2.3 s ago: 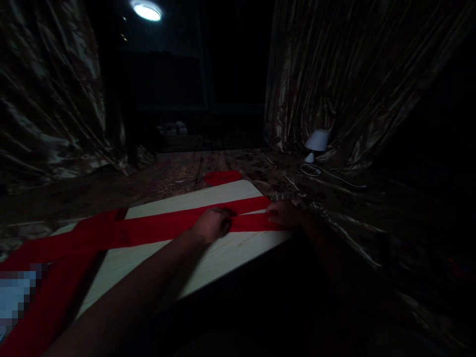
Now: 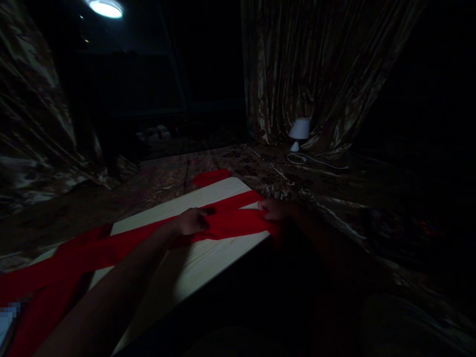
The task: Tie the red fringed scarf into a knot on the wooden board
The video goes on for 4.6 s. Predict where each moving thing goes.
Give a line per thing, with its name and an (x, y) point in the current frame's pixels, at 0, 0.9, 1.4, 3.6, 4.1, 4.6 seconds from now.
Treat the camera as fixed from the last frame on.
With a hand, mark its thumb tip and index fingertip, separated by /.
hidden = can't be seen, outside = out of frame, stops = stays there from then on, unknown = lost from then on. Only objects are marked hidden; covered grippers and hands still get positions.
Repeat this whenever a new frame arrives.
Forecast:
long red scarf: (145, 236) (146, 234) (147, 231) (174, 220) (157, 238) (153, 236)
left hand: (210, 229)/(211, 225) (207, 224)/(197, 225) (211, 218)/(203, 223) (199, 197)/(193, 203) (192, 206)/(183, 216) (149, 234)/(147, 234)
right hand: (267, 218)/(264, 216) (274, 212)/(271, 212) (262, 199)/(264, 200) (258, 189)/(262, 192) (251, 191)/(247, 188) (245, 202)/(235, 202)

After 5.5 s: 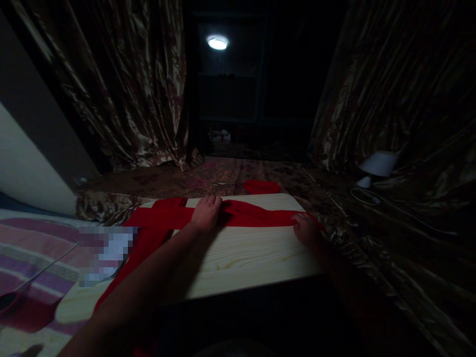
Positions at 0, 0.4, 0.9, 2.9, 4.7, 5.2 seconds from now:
long red scarf: (225, 213) (220, 217) (218, 219) (210, 216) (212, 215) (214, 218)
left hand: (216, 210)/(218, 207) (211, 217)/(208, 211) (210, 220)/(207, 214) (170, 214)/(164, 209) (136, 199)/(137, 201) (147, 215)/(153, 210)
right hand: (298, 225)/(291, 222) (298, 225)/(291, 222) (305, 224)/(301, 223) (292, 224)/(287, 219) (291, 224)/(287, 218) (305, 219)/(298, 214)

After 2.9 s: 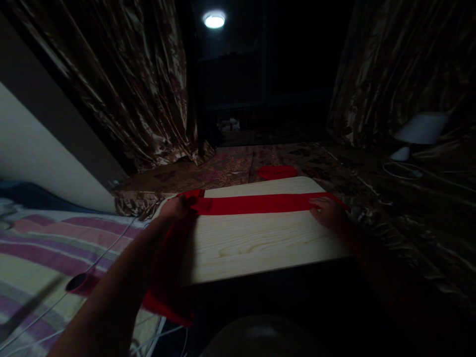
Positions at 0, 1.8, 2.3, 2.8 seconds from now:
left hand: (190, 206)/(185, 202) (159, 194)/(161, 196) (170, 208)/(175, 203) (219, 199)/(214, 192)
right hand: (313, 207)/(307, 202) (311, 207)/(307, 202) (327, 201)/(320, 196) (282, 198)/(282, 190)

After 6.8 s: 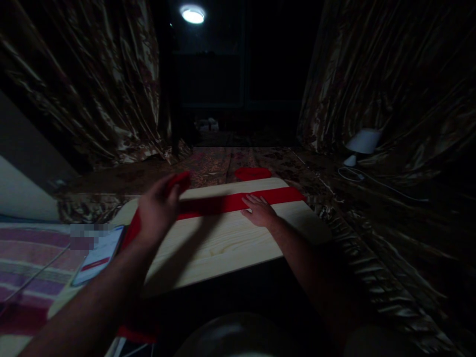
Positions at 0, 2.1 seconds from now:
right hand: (241, 212)/(242, 198) (282, 205)/(284, 200)

